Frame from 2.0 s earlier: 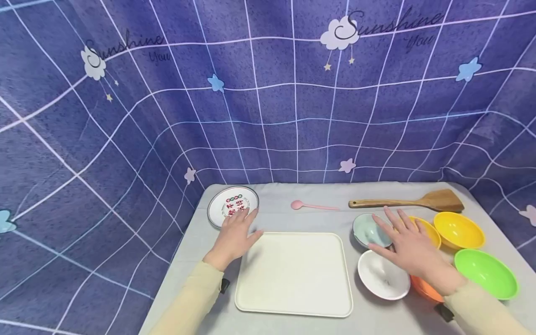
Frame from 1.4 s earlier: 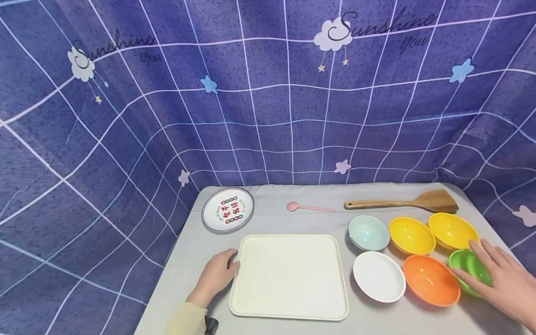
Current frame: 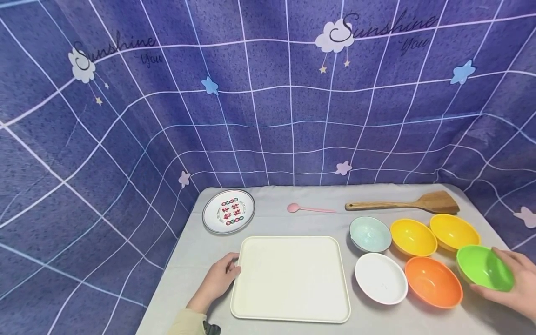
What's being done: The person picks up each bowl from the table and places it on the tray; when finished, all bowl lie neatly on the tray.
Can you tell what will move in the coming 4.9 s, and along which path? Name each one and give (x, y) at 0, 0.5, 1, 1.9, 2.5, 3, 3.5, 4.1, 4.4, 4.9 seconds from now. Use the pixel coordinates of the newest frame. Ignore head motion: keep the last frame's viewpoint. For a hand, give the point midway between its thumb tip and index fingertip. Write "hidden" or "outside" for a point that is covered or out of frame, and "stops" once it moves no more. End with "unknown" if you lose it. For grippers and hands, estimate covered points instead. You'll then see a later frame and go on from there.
green bowl: (485, 268) (479, 261) (451, 249) (351, 229) (297, 235) (264, 244) (256, 245) stops
right hand: (477, 266) (471, 259) (444, 250) (345, 228) (292, 235) (259, 245) (249, 245) (262, 237) (306, 219) (414, 211)

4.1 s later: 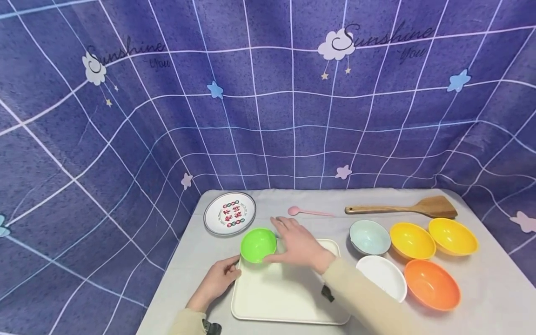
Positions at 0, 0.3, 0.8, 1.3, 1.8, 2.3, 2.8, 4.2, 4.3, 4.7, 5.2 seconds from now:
yellow bowl: (453, 237) (453, 237) (453, 237) (452, 236) (449, 234) (457, 230) (460, 228) (354, 231) (343, 235) (307, 254) (274, 289)
right hand: (264, 237) (307, 220) (413, 214) (449, 232) (449, 236) (455, 231) (459, 228) (349, 230) (338, 234) (302, 252) (267, 288)

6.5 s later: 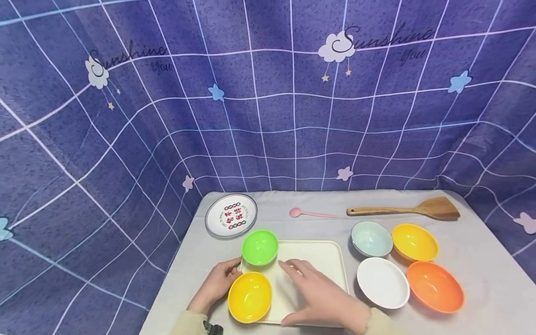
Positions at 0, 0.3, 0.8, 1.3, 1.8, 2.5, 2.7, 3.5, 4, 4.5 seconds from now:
orange bowl: (435, 287) (435, 287) (435, 287) (434, 286) (436, 282) (430, 273) (421, 268) (377, 252) (326, 246) (301, 248)
right hand: (275, 290) (318, 276) (410, 276) (426, 284) (430, 279) (424, 269) (416, 265) (372, 250) (323, 245) (296, 247)

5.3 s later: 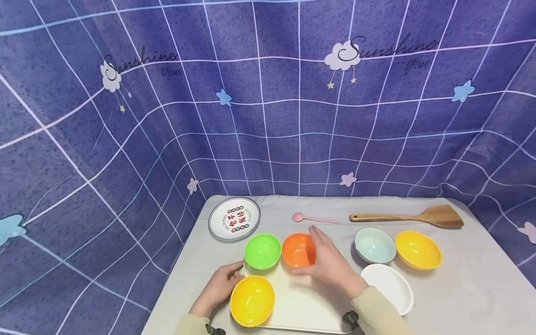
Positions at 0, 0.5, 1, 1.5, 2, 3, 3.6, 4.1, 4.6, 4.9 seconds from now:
yellow bowl: (418, 250) (418, 250) (418, 250) (414, 248) (418, 243) (405, 238) (360, 251) (326, 275) (304, 300) (297, 303)
right hand: (297, 247) (360, 231) (410, 243) (409, 248) (414, 242) (399, 239) (354, 250) (320, 275) (295, 299) (288, 302)

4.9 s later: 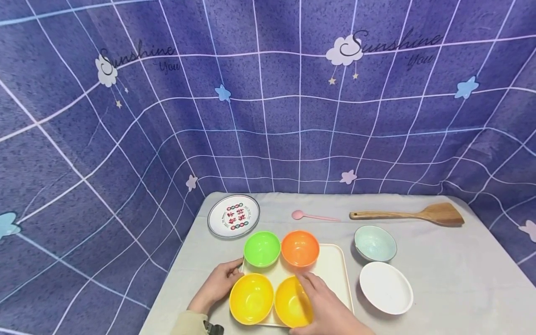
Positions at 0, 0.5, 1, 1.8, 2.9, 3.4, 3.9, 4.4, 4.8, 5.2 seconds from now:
white bowl: (386, 288) (386, 288) (386, 288) (384, 287) (356, 295) (337, 302) stops
right hand: (287, 300) (285, 301) (341, 283) (374, 287) (348, 295) (328, 300) (325, 301) (330, 296) (358, 255) (365, 242)

